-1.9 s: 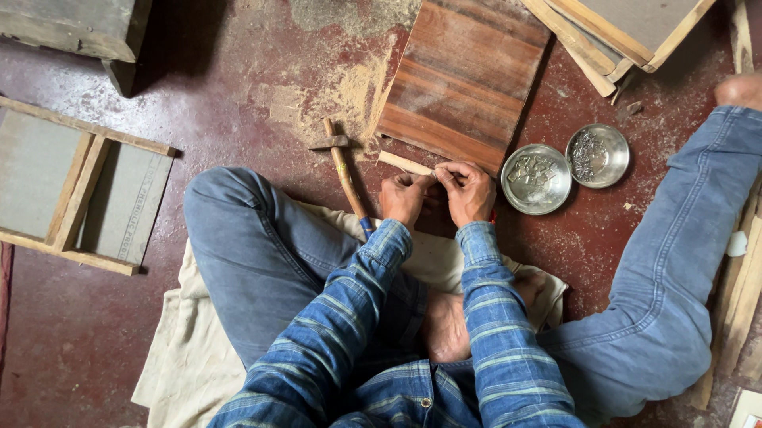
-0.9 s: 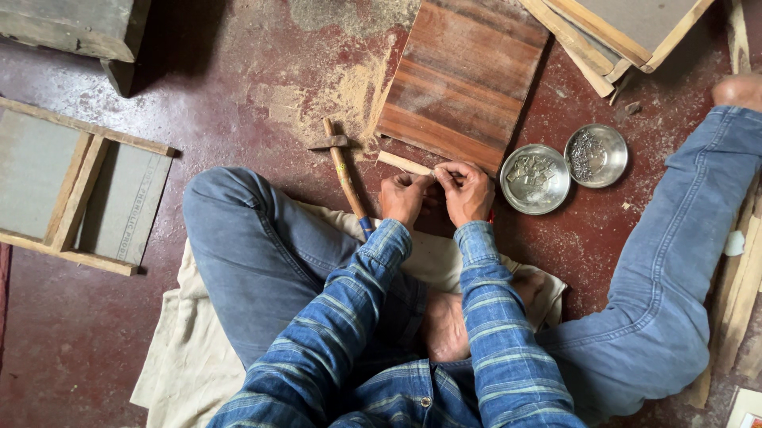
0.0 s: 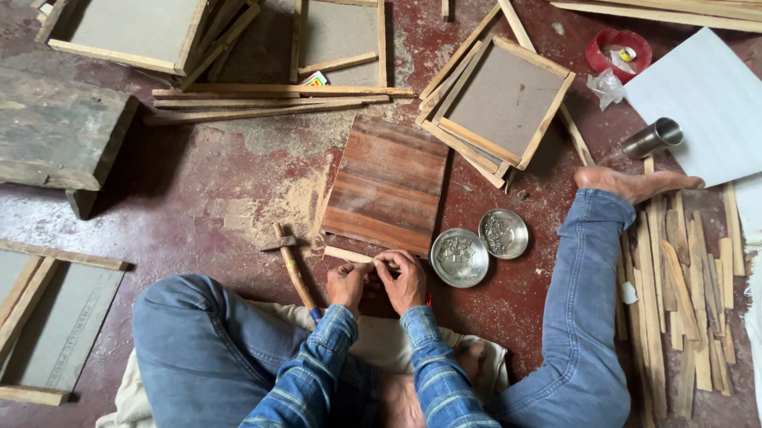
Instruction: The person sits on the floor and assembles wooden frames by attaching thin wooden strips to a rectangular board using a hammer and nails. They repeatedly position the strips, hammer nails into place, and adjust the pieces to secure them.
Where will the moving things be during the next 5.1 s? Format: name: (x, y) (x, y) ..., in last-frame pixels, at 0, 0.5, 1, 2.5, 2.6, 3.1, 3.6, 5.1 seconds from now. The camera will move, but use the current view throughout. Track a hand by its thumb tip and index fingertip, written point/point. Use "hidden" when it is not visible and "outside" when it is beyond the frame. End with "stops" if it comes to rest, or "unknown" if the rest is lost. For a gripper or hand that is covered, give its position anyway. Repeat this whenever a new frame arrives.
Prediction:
wooden-handled hammer: (293, 270) (293, 270) (293, 270) (293, 270) (293, 270) (319, 264) (370, 270) (371, 265)
left hand: (368, 264)/(371, 269) (368, 263)/(371, 269) (366, 261)/(370, 264) (363, 262)/(360, 262) (339, 273)/(334, 267) (329, 280)/(313, 258) (363, 306)/(355, 270) (369, 297)/(359, 260)

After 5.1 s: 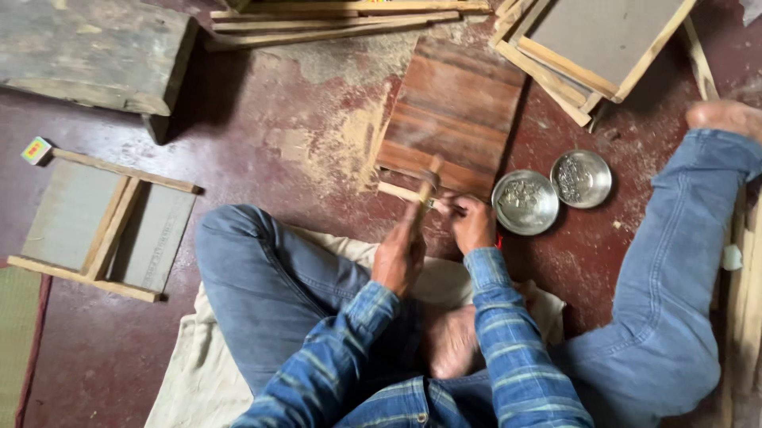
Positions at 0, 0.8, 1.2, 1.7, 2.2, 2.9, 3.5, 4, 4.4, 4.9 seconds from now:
wooden-handled hammer: (421, 202) (425, 191) (420, 207) (329, 180) (339, 189) stops
left hand: (419, 235)/(410, 196) (416, 246)/(414, 212) (411, 245)/(414, 207) (345, 197)/(320, 184) (430, 208)/(426, 211) (426, 207)/(426, 213) (426, 204)/(426, 214) (427, 203)/(425, 218) (427, 204)/(429, 214) (425, 204)/(428, 211)
right hand: (443, 199)/(444, 193) (440, 208)/(441, 201) (444, 202)/(446, 193) (436, 213)/(440, 197) (441, 212)/(431, 195) (509, 200)/(515, 193) (563, 182)/(574, 174) (584, 175)/(586, 173) (455, 200)/(455, 196) (442, 198)/(440, 192)

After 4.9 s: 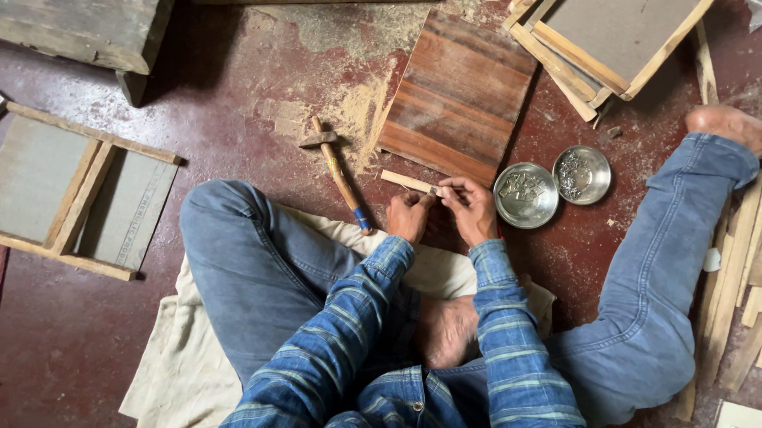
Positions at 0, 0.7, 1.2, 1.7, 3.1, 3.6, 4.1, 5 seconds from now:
wooden-handled hammer: (338, 172) (338, 172) (338, 172) (338, 172) (370, 175) (424, 198) stops
left hand: (429, 195)/(430, 201) (430, 196)/(432, 204) (432, 195)/(433, 205) (432, 194)/(436, 205) (377, 207)/(361, 177) (405, 243)/(408, 200) (405, 238)/(404, 193) (405, 243)/(410, 198)

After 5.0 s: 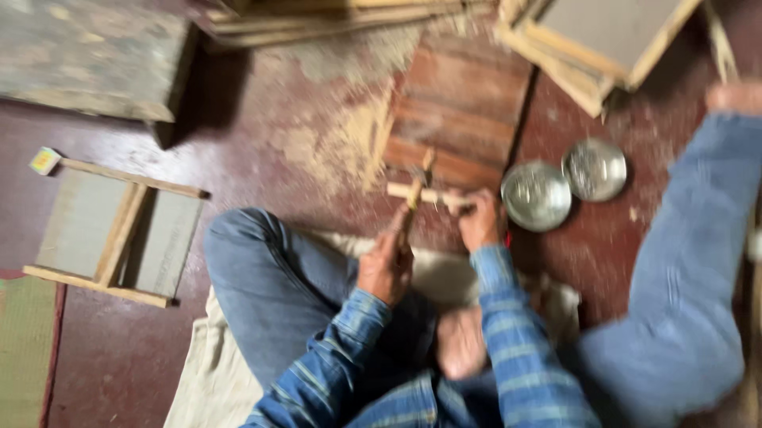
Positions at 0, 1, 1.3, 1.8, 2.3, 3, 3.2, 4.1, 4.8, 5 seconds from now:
wooden-handled hammer: (414, 195) (427, 193) (433, 185) (431, 202) (437, 183) (329, 150) (314, 139) stops
thin wooden strip with metal clip: (432, 196) (426, 188) (426, 185) (428, 182) (427, 171) (432, 187) stops
left hand: (406, 242)/(405, 197) (415, 242)/(415, 200) (416, 239)/(415, 198) (419, 241)/(424, 198) (419, 246)/(419, 203) (341, 174)/(319, 144) (332, 160)/(304, 138) (370, 150)/(369, 142) (370, 168)/(368, 157) (365, 167)/(370, 160)
right hand: (456, 196)/(455, 183) (445, 200)/(448, 187) (448, 198)/(450, 186) (446, 192)/(450, 181) (451, 188)/(455, 180) (464, 206)/(472, 189) (486, 208)/(496, 200) (488, 195)/(493, 178) (476, 203)/(493, 186) (476, 199)/(491, 185)

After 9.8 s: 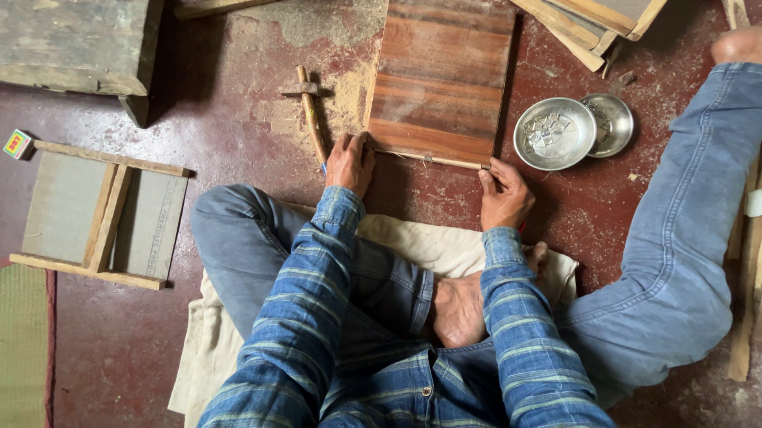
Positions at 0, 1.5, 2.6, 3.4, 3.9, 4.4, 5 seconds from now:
larger steel bowl of metal clips: (555, 133) (555, 133) (555, 133) (555, 133) (556, 139) (550, 189) (549, 188)
right hand: (481, 173)/(493, 160) (481, 173)/(493, 161) (481, 174)/(494, 162) (528, 166)/(535, 165) (570, 161)/(567, 165) (577, 203)/(577, 215) (545, 183)/(550, 181)

